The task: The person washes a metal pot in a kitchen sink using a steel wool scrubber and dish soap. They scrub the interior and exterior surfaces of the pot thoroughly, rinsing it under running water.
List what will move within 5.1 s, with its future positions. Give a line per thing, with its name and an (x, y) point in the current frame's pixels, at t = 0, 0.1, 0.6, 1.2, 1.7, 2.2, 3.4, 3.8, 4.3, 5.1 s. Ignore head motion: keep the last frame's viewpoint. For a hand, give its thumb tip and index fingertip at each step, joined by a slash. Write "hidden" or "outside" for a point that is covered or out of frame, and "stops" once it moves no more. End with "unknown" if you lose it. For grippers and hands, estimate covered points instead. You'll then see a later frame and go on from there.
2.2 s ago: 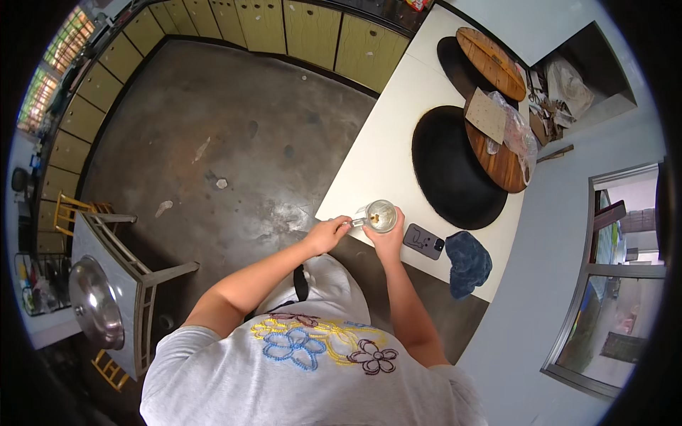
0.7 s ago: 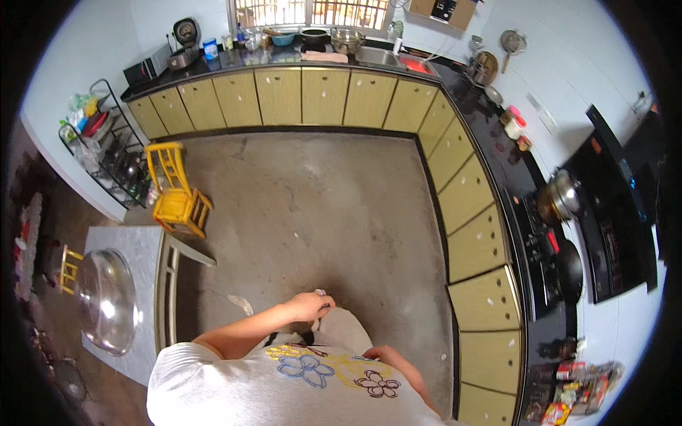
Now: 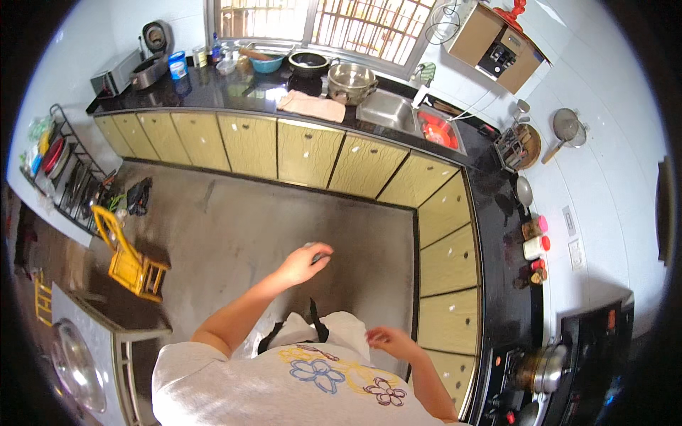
steel pot with burnt bottom: (351, 79) (351, 79) (351, 79) (347, 86) (342, 75) (361, 77) (403, 103) (403, 107) (400, 107) (389, 111)
steel wool scrubber: (317, 253) (352, 214) (382, 128) (372, 115) (360, 105) hidden hidden hidden (411, 106) (391, 102)
left hand: (328, 259)/(332, 251) (364, 215)/(367, 210) (383, 117)/(384, 113) (374, 95)/(366, 94) (364, 83)/(357, 85) (384, 71)/(378, 69) (397, 99)/(399, 106) (394, 102)/(397, 109) (391, 103)/(394, 112) (376, 106)/(382, 115)
right hand: (370, 343)/(367, 334) (382, 288)/(382, 275) (383, 130)/(378, 128) (374, 107)/(372, 109) (359, 101)/(356, 102) (361, 111)/(356, 111) (428, 121)/(427, 123) (426, 121)/(426, 122) (410, 105)/(410, 104) (396, 102)/(391, 99)

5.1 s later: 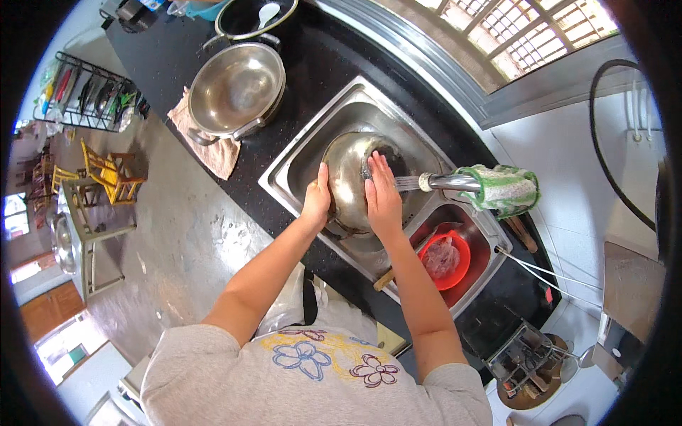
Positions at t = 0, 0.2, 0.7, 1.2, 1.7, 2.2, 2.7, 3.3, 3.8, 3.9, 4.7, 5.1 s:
steel pot with burnt bottom: (360, 181) (364, 191) (380, 192) (386, 197) (378, 196) (366, 197) (363, 191) (363, 183) (367, 195) (372, 197) (370, 202) (361, 189)
steel wool scrubber: (370, 168) (383, 161) (392, 162) (398, 171) (405, 182) (391, 176) (398, 180) (368, 183) (367, 177) (367, 176) (366, 166) (382, 184)
left hand: (325, 164)/(345, 177) (328, 169)/(346, 181) (369, 179)/(363, 202) (380, 196)/(369, 210) (362, 182)/(363, 204) (321, 177)/(343, 182) (315, 175)/(337, 178) (324, 172)/(345, 175) (327, 171)/(348, 180) (327, 170)/(348, 179) (325, 176)/(345, 178) (307, 176)/(324, 176)
right hand: (379, 178)/(381, 159) (385, 170)/(389, 153) (397, 166)/(399, 151) (404, 171)/(411, 153) (400, 172)/(403, 167) (384, 186)/(389, 181) (395, 186)/(399, 180) (368, 185)/(373, 168) (379, 162)/(381, 144) (395, 155)/(398, 142) (370, 172)/(372, 155) (418, 177)/(414, 173)

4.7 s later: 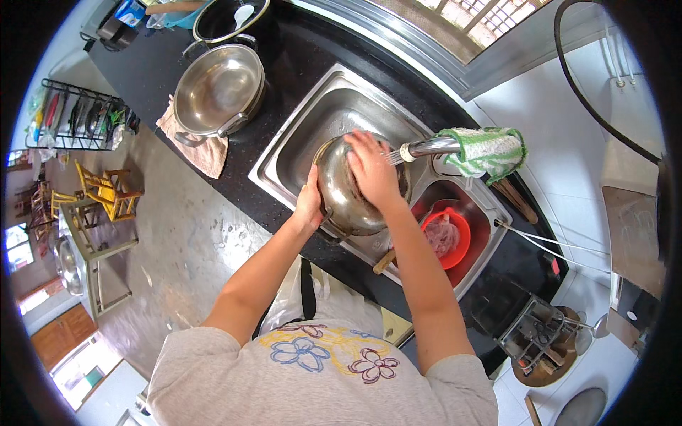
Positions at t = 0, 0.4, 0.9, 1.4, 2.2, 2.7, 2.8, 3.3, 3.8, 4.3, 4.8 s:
steel pot with burnt bottom: (359, 185) (349, 175) (331, 187) (339, 184) (342, 181) (340, 184) (337, 183) (324, 174) (268, 173) (268, 169) (261, 173)
steel wool scrubber: (351, 149) (369, 166) (387, 183) (418, 189) (460, 199) (388, 198) (382, 192) (378, 205) (321, 197) (320, 200) (330, 253)
left hand: (312, 164)/(332, 165) (294, 166)/(312, 166) (308, 177)/(284, 163) (363, 187)/(354, 164) (339, 179)/(299, 156) (344, 184)/(305, 156) (341, 183)/(303, 156) (314, 190)/(282, 149) (254, 181)/(232, 156) (248, 172)/(226, 159) (291, 229)/(295, 227)
right hand: (354, 154)/(355, 138) (405, 156)/(401, 153) (386, 178)/(380, 176) (386, 174)/(378, 173) (474, 191)/(469, 184) (389, 186)/(389, 182) (377, 186)/(372, 183) (381, 185)/(377, 176) (323, 186)/(327, 173) (319, 187)/(325, 173) (333, 239)/(331, 232)

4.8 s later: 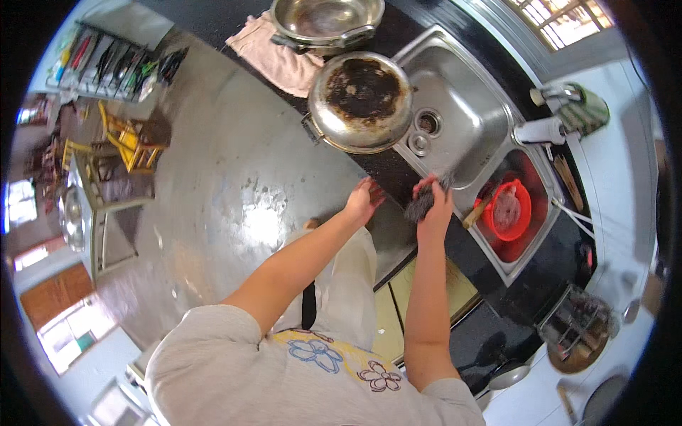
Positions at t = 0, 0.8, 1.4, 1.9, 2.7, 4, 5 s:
steel wool scrubber: (425, 200) (386, 228) (292, 260) (313, 197) (278, 183) (409, 167) (423, 177)
yellow dish soap bottle: hidden hidden (361, 139) (361, 139) (349, 158) (448, 200) (447, 209)
yellow-green cabinet door: hidden (359, 174) (303, 187) (349, 176) stops
left hand: (367, 180)/(372, 178) (382, 191)/(380, 186) (307, 196)/(310, 188) (310, 204)/(306, 188) (279, 193)/(270, 162) (405, 167)/(405, 147) (413, 179)/(422, 147)
right hand: (432, 185)/(429, 178) (395, 228)/(398, 213) (293, 247)/(287, 238) (321, 185)/(309, 190) (356, 163)/(359, 159) (454, 156)/(454, 155) (452, 162)/(450, 157)

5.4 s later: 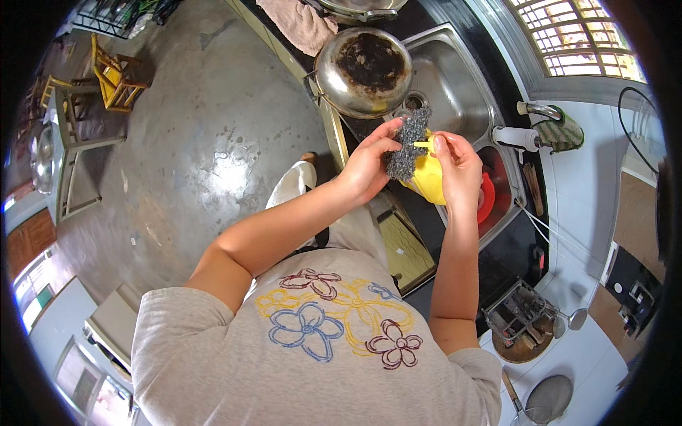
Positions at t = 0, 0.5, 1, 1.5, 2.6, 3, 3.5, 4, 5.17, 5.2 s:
steel wool scrubber: (408, 144) (401, 141) (410, 140) (407, 72) (398, 66) (416, 70) (368, 74) (361, 60) (379, 45) (378, 47)
yellow dish soap bottle: (428, 175) (427, 173) (438, 171) (467, 28) outside stops
left hand: (398, 146)/(410, 120) (391, 141)/(398, 115) (400, 135)/(407, 115) (398, 71)/(404, 57) (394, 68)/(397, 54) (388, 91)/(378, 67) (372, 105)/(351, 55) (368, 112)/(352, 57) (374, 106)/(338, 49) (374, 107)/(339, 49)
right hand: (436, 138)/(434, 134) (432, 134)/(430, 131) (442, 170)/(453, 150) (478, 26)/(486, 19) (434, 54)/(434, 40) (415, 70)/(427, 52) (369, 84)/(362, 73) (365, 75)/(365, 57) (371, 56)/(372, 53) (369, 60)/(369, 56)

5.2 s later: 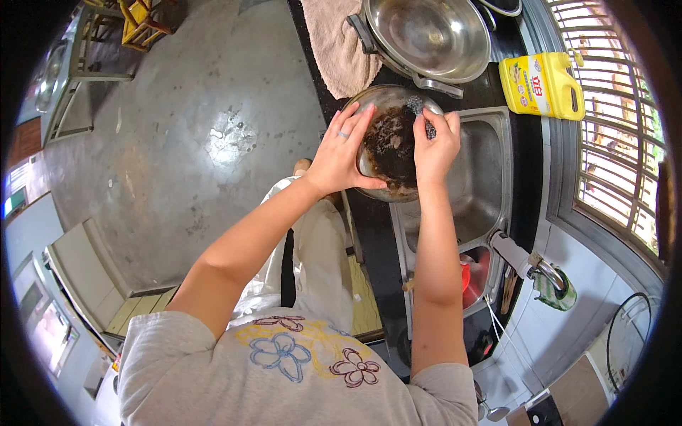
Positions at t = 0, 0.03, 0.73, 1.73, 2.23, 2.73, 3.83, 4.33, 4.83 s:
steel wool scrubber: (421, 115) (418, 117) (423, 120) (399, 157) (379, 153) (413, 137) (424, 118) (413, 119) (418, 139)
right hand: (406, 124)/(408, 122) (401, 128)/(403, 125) (417, 120)/(419, 116) (407, 158)/(411, 157) (400, 154)/(404, 156) (408, 153)/(410, 155) (409, 125)/(412, 131) (411, 129)/(414, 134) (406, 139)/(409, 145)

